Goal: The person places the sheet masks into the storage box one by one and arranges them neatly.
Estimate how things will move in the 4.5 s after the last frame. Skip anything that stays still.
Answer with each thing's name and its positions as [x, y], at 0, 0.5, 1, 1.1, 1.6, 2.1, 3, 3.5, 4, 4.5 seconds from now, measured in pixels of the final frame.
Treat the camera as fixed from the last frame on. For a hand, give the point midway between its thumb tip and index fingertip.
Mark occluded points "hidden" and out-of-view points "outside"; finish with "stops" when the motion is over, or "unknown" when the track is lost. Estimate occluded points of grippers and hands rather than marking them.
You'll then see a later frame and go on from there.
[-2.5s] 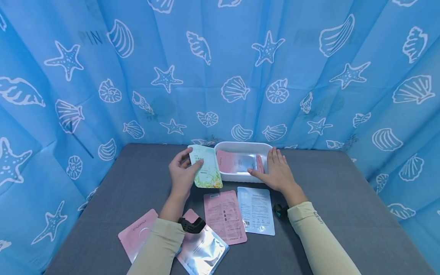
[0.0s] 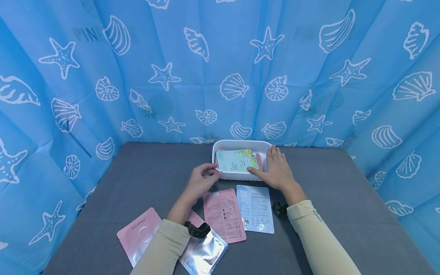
pink and silver sheet mask packet: [144, 236] [144, 236] [144, 236] [144, 236] [144, 236] [144, 236] [144, 236] [149, 247] [152, 248] [157, 248]
left hand: [224, 170] [221, 169] [207, 172] [202, 173] [183, 181] [159, 188] [141, 206] [146, 213] [152, 219] [157, 222]

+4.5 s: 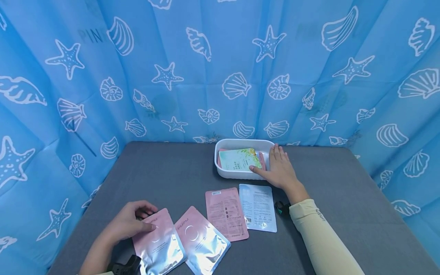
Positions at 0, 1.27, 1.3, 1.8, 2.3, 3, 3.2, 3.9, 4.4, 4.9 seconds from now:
pink and silver sheet mask packet: [159, 242] [161, 236] [161, 235] [168, 219] [172, 205] [184, 189] [187, 185] [196, 174] [198, 168] [200, 165]
left hand: [160, 220] [162, 212] [163, 212] [164, 198] [167, 186] [177, 173] [181, 170] [188, 159] [189, 155] [189, 153]

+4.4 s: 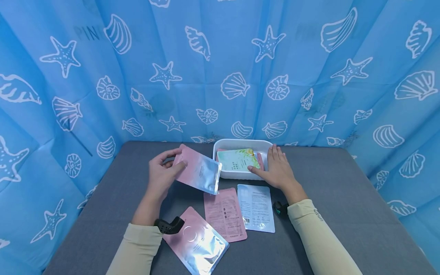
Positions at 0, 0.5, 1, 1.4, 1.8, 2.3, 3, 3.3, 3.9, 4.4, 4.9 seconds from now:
pink and silver sheet mask packet: [197, 169] [198, 166] [204, 163] [207, 163] [209, 162] [215, 158] [232, 157] stops
left hand: [187, 155] [187, 154] [191, 152] [195, 151] [199, 151] [205, 152] [209, 155] [214, 160] [221, 168] stops

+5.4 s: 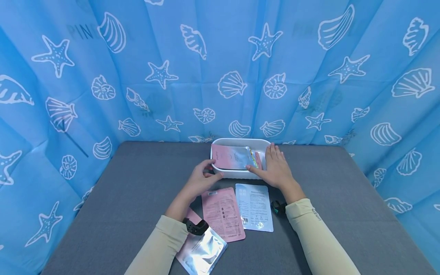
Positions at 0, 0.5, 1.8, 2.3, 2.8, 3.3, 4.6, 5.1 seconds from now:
pink and silver sheet mask packet: [197, 241] [197, 241] [197, 241] [197, 241] [197, 241] [195, 242] [193, 237] [191, 219]
left hand: [223, 167] [222, 160] [206, 171] [190, 193] [192, 210] [193, 223] [194, 218] [189, 201]

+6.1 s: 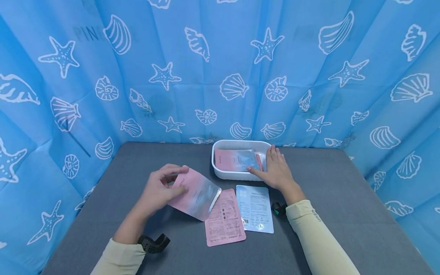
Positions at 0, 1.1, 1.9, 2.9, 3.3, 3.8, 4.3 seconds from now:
pink and silver sheet mask packet: [194, 192] [206, 170] [208, 167] [224, 158] [227, 157] stops
left hand: [192, 178] [209, 157] [201, 153] [208, 158] [213, 163] [217, 166] [220, 168]

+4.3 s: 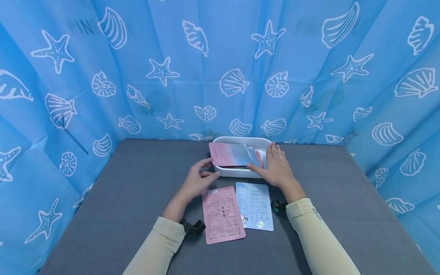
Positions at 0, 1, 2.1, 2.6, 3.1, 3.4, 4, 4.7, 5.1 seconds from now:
left hand: [220, 166] [222, 168] [219, 162] [220, 152] [226, 150] [227, 150] [220, 156] [220, 178] [228, 191]

